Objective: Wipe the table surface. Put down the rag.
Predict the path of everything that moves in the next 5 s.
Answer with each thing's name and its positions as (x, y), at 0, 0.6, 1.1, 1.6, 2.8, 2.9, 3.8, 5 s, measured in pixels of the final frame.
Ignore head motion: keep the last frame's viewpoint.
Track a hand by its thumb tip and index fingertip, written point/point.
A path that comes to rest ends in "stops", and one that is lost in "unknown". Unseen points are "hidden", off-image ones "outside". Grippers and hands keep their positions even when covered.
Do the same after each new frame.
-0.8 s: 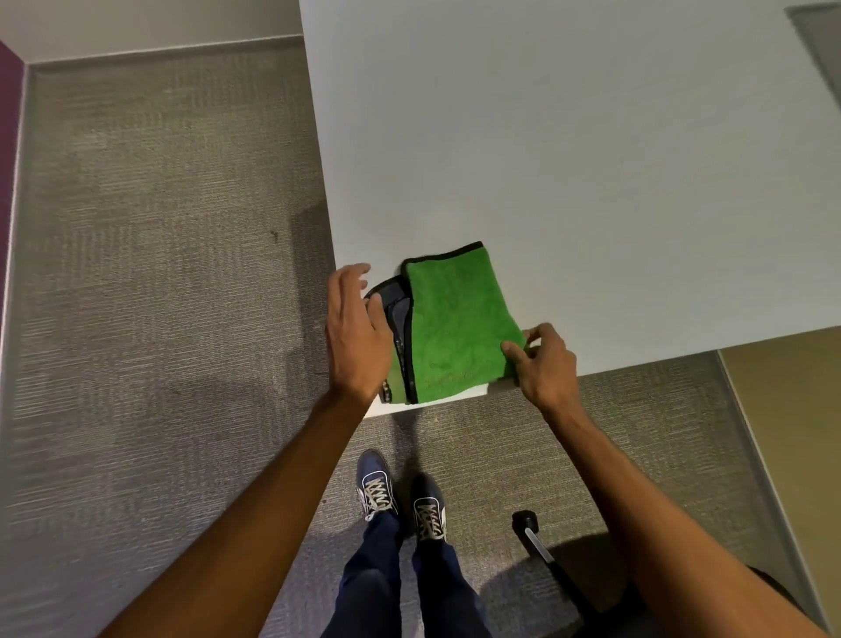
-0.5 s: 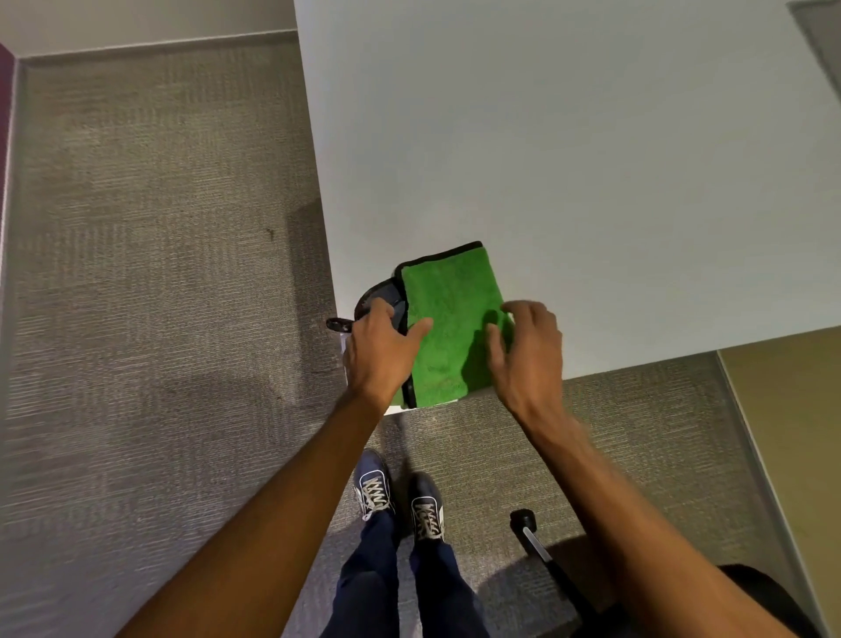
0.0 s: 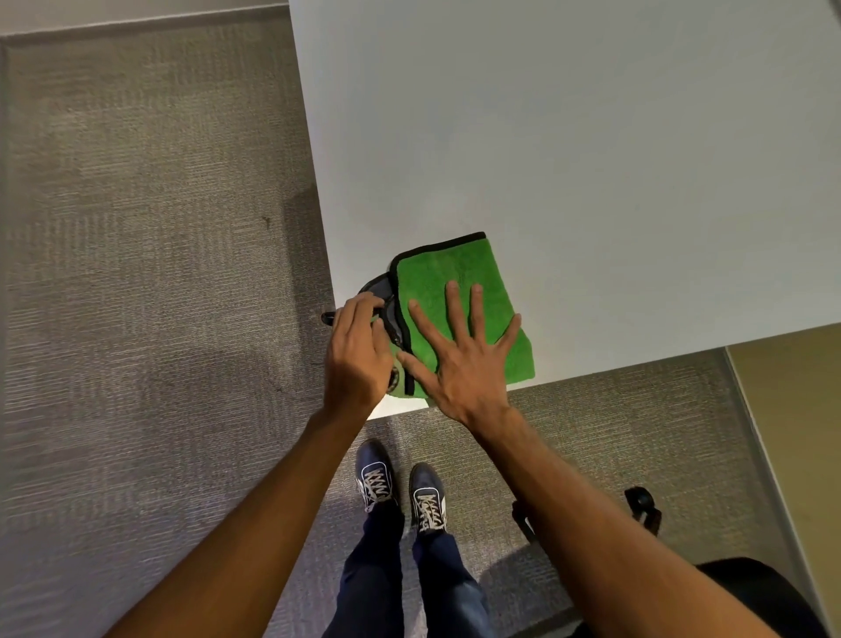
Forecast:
green rag with black trim: (451, 320) (512, 269) (590, 291) (506, 301) (471, 345) (472, 353) (514, 388) outside
left hand: (369, 320)/(375, 304) (390, 350)/(374, 313) (385, 347)/(369, 310) (375, 356)/(367, 314) (408, 385)/(406, 379) (406, 395)/(400, 389) (451, 421)/(431, 413) outside
right hand: (403, 355)/(418, 303) (471, 285)/(496, 256) (554, 296)/(581, 270) (486, 321)/(503, 287) (513, 373)/(544, 360) (511, 371)/(536, 365) (586, 414)/(571, 362) outside

